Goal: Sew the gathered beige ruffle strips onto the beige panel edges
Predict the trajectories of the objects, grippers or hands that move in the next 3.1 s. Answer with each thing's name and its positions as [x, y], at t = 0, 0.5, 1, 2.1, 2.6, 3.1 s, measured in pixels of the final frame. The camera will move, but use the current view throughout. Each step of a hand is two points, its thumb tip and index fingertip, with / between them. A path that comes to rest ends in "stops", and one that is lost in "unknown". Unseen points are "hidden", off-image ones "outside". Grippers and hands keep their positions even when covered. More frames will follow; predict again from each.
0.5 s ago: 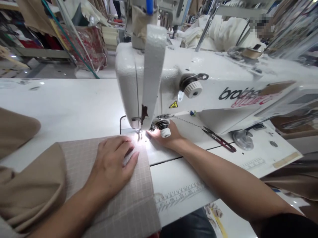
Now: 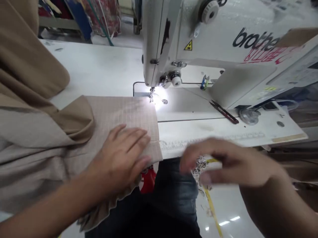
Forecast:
beige checked fabric panel: [107, 129] [105, 141] [106, 149] stops
gathered beige ruffle strip: [107, 206] [111, 210] [126, 196] [126, 203] outside outside
left hand: [148, 147]/[149, 133] [151, 168]/[148, 145] [114, 202]/[115, 200] outside unknown
right hand: [181, 161]/[173, 155] [145, 178]/[144, 169] [144, 185]/[140, 181] [172, 172]/[179, 179] outside [131, 208]/[141, 209]

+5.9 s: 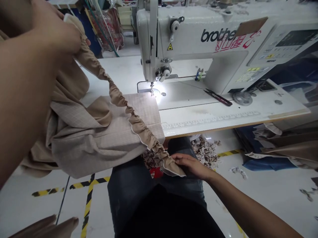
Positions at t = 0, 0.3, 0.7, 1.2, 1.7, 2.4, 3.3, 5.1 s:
beige checked fabric panel: [112, 136] [112, 136] [112, 136] [112, 136] [112, 136] [112, 136] [113, 125] [117, 128]
gathered beige ruffle strip: [127, 109] [119, 105] [120, 105] [154, 114] [159, 116] [158, 116] [157, 120] [151, 109]
right hand: [174, 162]/[169, 161] [168, 172]/[166, 169] [170, 167]/[165, 158] [157, 105]/[162, 120] [154, 98]/[154, 98] [156, 91]/[158, 95] [152, 95]/[157, 91] [154, 126]/[148, 118]

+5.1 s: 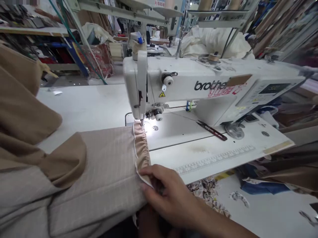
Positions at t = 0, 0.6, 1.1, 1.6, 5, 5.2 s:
beige checked fabric panel: [97, 172] [97, 172] [97, 172] [97, 172] [97, 172] [92, 155]
gathered beige ruffle strip: [143, 159] [146, 193] [146, 185] [146, 176] [144, 168] [145, 169]
right hand: [148, 189]/[139, 175] [143, 165]/[138, 143] [166, 171]/[151, 160] [158, 182]/[149, 173] [151, 176]/[146, 162] [152, 176]/[147, 162]

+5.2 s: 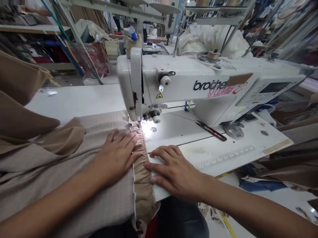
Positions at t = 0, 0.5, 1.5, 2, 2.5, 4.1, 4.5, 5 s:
beige checked fabric panel: [87, 159] [95, 155] [88, 155] stops
gathered beige ruffle strip: [143, 172] [144, 167] [142, 164] [146, 173] [147, 165] [141, 156] [142, 159] [144, 164]
left hand: [143, 152]/[141, 139] [140, 144]/[141, 132] unknown
right hand: [150, 179]/[144, 164] [149, 166]/[144, 154] [169, 178]/[158, 162] [155, 153]/[138, 142] [159, 164]/[148, 157] [157, 196]/[144, 182] [162, 157]/[147, 145] [155, 154]/[143, 151]

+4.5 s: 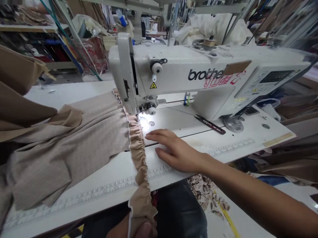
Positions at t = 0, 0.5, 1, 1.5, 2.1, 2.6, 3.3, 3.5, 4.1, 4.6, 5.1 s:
beige checked fabric panel: [82, 136] [82, 136] [93, 128] [93, 128] [89, 121] [81, 135] stops
gathered beige ruffle strip: [140, 153] [141, 157] [143, 156] [143, 151] [140, 146] [138, 141] [140, 153] [139, 156] [126, 149] stops
beige checked fabric panel: hidden hidden hidden hidden hidden [6, 206] [6, 206] [6, 206] outside outside outside
right hand: [158, 150]/[143, 139] [152, 148]/[140, 145] [150, 145]/[141, 142] [146, 139]/[139, 134] [149, 131]/[144, 128] [167, 192]/[158, 190] outside outside outside outside outside

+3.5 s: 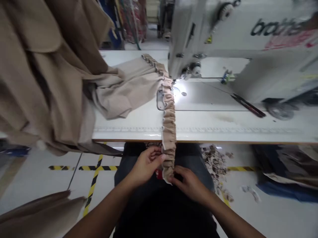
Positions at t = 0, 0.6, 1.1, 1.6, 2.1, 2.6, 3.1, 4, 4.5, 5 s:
gathered beige ruffle strip: [169, 112] [163, 101] [163, 101] [163, 101] [163, 101] [163, 101] [163, 101] [163, 101] [169, 102] [174, 97]
beige checked fabric panel: [87, 126] [91, 140] [64, 141] [76, 148] [76, 143] [103, 145] [114, 120] [124, 140] [137, 130] [145, 123]
left hand: [167, 155]/[163, 153] [73, 129]/[62, 135] outside [22, 110]/[28, 144] outside [127, 95]/[125, 95] [60, 73]/[44, 71] [146, 102]/[143, 102] [158, 96]/[158, 91] [168, 93]/[172, 82]
right hand: [169, 179]/[168, 177] [115, 174]/[112, 169] [94, 161]/[88, 159] [82, 172]/[81, 165] [110, 124]/[114, 136] [100, 153]/[104, 150] [128, 93]/[131, 91] [133, 169]/[141, 170] [168, 111]/[175, 108] [174, 93]/[177, 100]

